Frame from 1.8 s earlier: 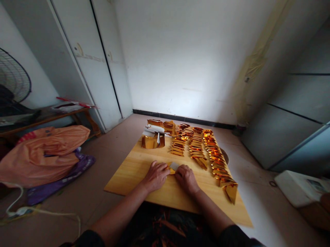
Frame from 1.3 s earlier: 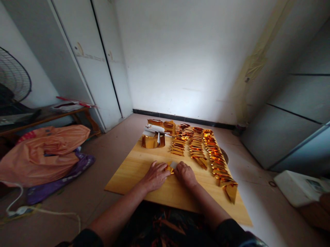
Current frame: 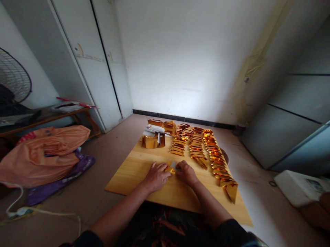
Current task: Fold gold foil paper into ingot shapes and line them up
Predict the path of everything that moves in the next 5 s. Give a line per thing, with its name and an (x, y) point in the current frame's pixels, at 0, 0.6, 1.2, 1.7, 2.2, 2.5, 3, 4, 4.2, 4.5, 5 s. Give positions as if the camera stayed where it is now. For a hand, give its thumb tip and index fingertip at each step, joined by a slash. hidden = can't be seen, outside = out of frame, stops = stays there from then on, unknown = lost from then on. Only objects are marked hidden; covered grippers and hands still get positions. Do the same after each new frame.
left hand: (166, 177)/(171, 176) (167, 171)/(168, 171) (164, 173)/(167, 174) (166, 176)/(168, 173) (166, 176)/(166, 174) (166, 176)/(166, 174) (166, 176)/(166, 174) (168, 176)/(167, 174) (171, 175)/(170, 172) (170, 175)/(171, 171) (171, 172)/(175, 170)
right hand: (178, 172)/(177, 169) (174, 178)/(172, 180) (173, 179)/(171, 175) (172, 176)/(168, 176) (172, 174)/(170, 175) (170, 173)/(170, 174) (169, 173)/(169, 174) (178, 171)/(174, 170) (175, 175)/(171, 175) (175, 177)/(175, 179) (179, 173)/(180, 175)

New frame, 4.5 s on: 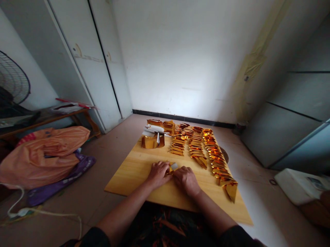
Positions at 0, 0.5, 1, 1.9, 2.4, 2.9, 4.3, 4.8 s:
left hand: (170, 175)/(170, 171) (171, 172)/(175, 170) (172, 169)/(175, 166) (168, 166)/(174, 161) (171, 166)/(175, 166) (174, 167)/(176, 169) stops
right hand: (175, 177)/(175, 179) (179, 173)/(180, 175) (179, 172)/(180, 173) (183, 165)/(182, 167) (183, 165)/(183, 166) (181, 166)/(180, 168) (184, 169)/(182, 167) (186, 166)/(183, 165)

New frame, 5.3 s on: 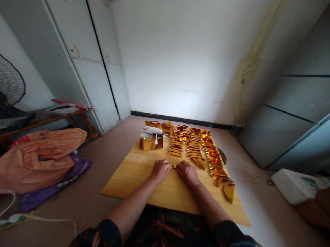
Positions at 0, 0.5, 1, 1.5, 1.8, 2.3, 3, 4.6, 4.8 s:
gold foil paper ingot: (174, 167) (174, 166) (173, 165) (174, 166) (174, 166) (174, 164) (175, 165) (176, 164) (185, 155)
left hand: (170, 166)/(172, 168) (170, 165)/(172, 161) (169, 166)/(172, 161) (169, 166)/(173, 161) (170, 166)/(173, 160) (169, 165)/(172, 160) (170, 165)/(174, 161) (173, 167)/(173, 157) (176, 168)/(176, 155)
right hand: (178, 168)/(177, 169) (178, 165)/(176, 169) (179, 164)/(176, 167) (179, 164)/(177, 167) (179, 164)/(176, 167) (179, 165)/(177, 167) (181, 162)/(179, 166) (182, 163)/(182, 167) (193, 155)/(192, 158)

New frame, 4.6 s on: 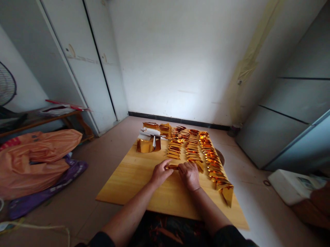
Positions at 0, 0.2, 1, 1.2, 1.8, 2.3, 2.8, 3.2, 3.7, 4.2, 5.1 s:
gold foil paper ingot: (174, 167) (184, 158) (201, 133) (200, 132) stops
left hand: (171, 170)/(172, 160) (174, 171)/(174, 158) (172, 176)/(176, 173) (172, 176)/(175, 174) (172, 176)/(175, 175) (173, 176)/(175, 175) (172, 176)/(175, 174) (167, 168)/(171, 169) (155, 148)/(154, 151) (152, 147)/(153, 152) unknown
right hand: (181, 166)/(180, 169) (191, 157)/(190, 160) (204, 135)/(203, 136) (203, 134)/(203, 135) (202, 133)/(201, 135) (201, 135)/(201, 135) (204, 128)/(204, 127) (174, 152)/(172, 154) (170, 170)/(167, 171) stops

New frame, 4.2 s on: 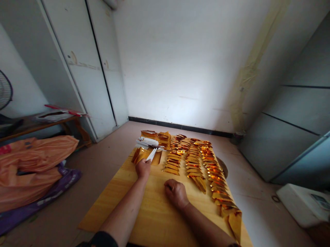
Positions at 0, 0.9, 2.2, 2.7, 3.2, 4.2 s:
gold foil sheet with white back: (151, 156) hidden (172, 200) (169, 200) (171, 201) (168, 188)
right hand: (168, 188)/(164, 187) (168, 187)/(164, 186) (176, 195)/(179, 174) (181, 217)/(174, 203) (182, 215)/(177, 211) (176, 185)/(177, 187)

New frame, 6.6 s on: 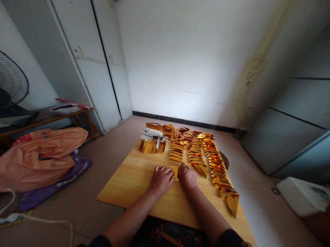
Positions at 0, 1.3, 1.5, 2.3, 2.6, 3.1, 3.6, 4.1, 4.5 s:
gold foil paper ingot: (202, 136) (200, 135) (201, 135) (203, 134) (201, 135) (187, 137) (177, 163) (179, 169) (180, 171)
gold foil sheet with white back: (174, 174) (167, 171) (166, 172) (165, 173) (164, 174) (158, 165) (163, 160) (155, 166) (155, 166)
left hand: (173, 177)/(174, 177) (161, 173)/(166, 173) (159, 174)/(165, 173) (159, 175)/(164, 174) (157, 174)/(162, 174) (153, 165)/(157, 163) (168, 161)/(168, 153) (178, 171)/(174, 162) (178, 173)/(175, 163)
right hand: (182, 167)/(182, 169) (203, 139)/(201, 137) unknown

